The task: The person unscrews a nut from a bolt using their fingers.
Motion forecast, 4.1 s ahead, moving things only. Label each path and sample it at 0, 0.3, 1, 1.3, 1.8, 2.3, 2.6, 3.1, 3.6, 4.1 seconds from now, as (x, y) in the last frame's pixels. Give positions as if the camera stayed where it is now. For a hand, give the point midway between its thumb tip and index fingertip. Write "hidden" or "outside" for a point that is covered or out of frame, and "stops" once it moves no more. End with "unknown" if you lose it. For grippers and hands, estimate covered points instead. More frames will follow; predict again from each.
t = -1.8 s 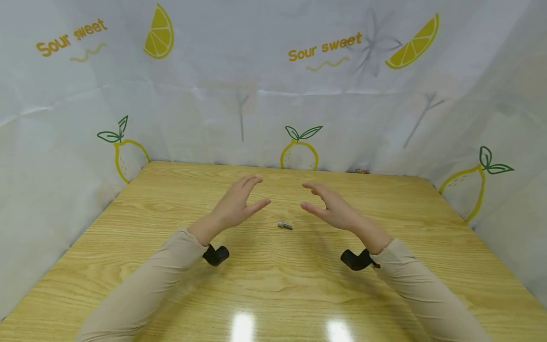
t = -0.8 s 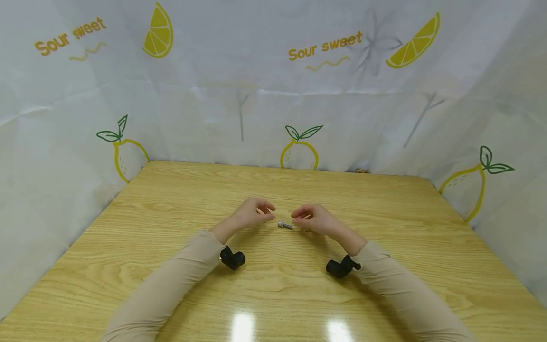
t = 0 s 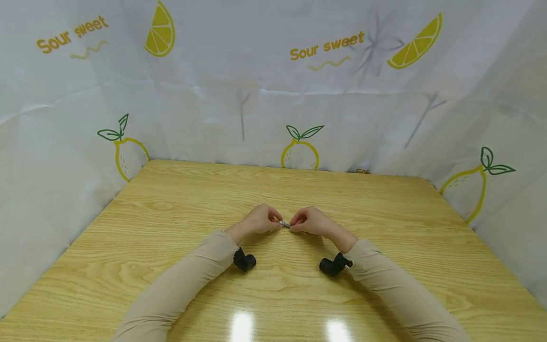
silver metal bolt: (285, 225) (285, 225) (284, 221) (284, 215) (285, 209) stops
small silver nut: (284, 224) (284, 225) (283, 221) (282, 215) (282, 209) stops
left hand: (288, 224) (287, 227) (287, 222) (287, 217) (287, 210) stops
right hand: (297, 228) (296, 229) (297, 224) (297, 218) (296, 211) (294, 209) (293, 208) stops

